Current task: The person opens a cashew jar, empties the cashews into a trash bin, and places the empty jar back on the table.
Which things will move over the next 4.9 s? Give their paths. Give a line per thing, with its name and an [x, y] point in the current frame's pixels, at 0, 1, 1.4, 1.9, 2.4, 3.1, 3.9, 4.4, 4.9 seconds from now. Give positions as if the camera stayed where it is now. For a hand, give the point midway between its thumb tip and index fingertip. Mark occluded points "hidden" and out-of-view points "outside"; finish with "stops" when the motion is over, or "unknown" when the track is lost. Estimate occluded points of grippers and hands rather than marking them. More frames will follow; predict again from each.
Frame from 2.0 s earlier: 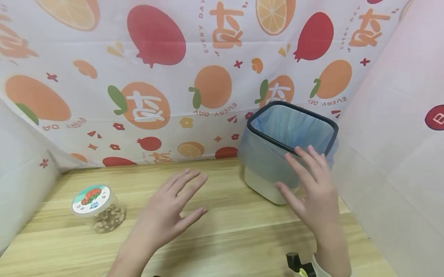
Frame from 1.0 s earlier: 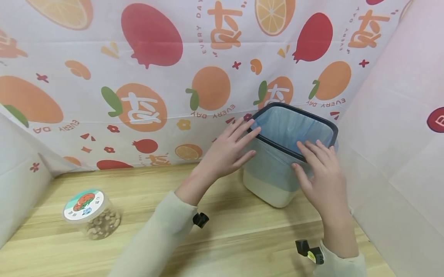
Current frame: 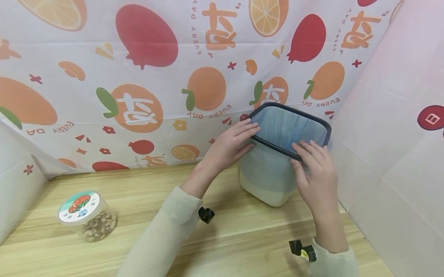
trash bin with blue liner: [281, 155] [271, 155] [266, 156] [261, 157] [256, 158] [245, 161] [231, 163] [225, 164] [218, 163]
left hand: [246, 138] [237, 142] [232, 144] [228, 146] [223, 151] [211, 156] [198, 162] [193, 164] [188, 168]
right hand: [282, 152] [274, 153] [270, 154] [267, 156] [263, 158] [252, 161] [240, 163] [236, 161] [233, 159]

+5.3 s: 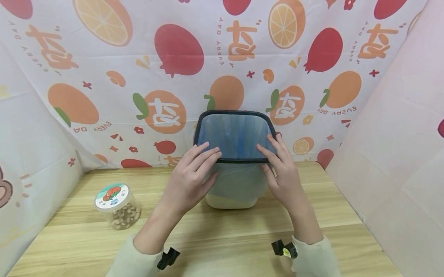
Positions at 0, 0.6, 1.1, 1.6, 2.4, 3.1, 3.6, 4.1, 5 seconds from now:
trash bin with blue liner: [234, 160] [225, 159] [223, 157] stops
left hand: [208, 165] [198, 162] [196, 160] [196, 158] [189, 162] [144, 172] [125, 181] [122, 184] [120, 189]
right hand: [248, 156] [238, 152] [235, 153] [235, 151] [231, 157] [189, 182] [147, 199] [127, 203] [115, 204]

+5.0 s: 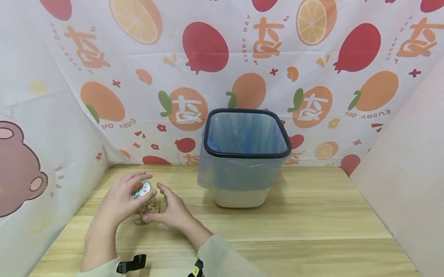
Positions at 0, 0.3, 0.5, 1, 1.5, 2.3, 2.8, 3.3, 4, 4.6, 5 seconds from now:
clear cashew jar: [147, 208] [148, 205] [148, 205] [152, 203] [165, 205] [213, 217] [237, 216] [253, 217] stops
round jar lid with printed label: [139, 189] [140, 191] [139, 190] [142, 190] [153, 192] [196, 208] [221, 207] [238, 205] [237, 208] stops
left hand: [142, 185] [142, 188] [142, 188] [146, 187] [158, 187] [198, 205] [219, 210] [233, 207] stops
right hand: [137, 199] [131, 201] [129, 201] [133, 200] [146, 199] [189, 212] [210, 214] [222, 217] stops

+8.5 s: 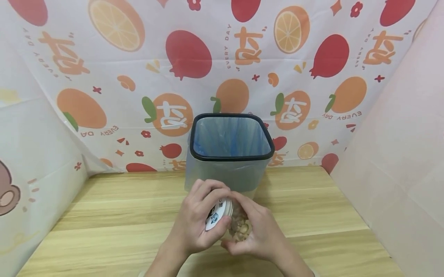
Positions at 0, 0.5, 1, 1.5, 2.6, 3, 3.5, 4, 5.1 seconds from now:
clear cashew jar: [237, 224] [238, 223] [240, 224] [240, 223] [238, 219] stops
round jar lid with printed label: [218, 214] [218, 213] [220, 214] [222, 212] [220, 207] stops
left hand: [220, 207] [221, 206] [223, 207] [225, 205] [222, 201] [225, 201] [222, 197] [225, 202] [223, 204]

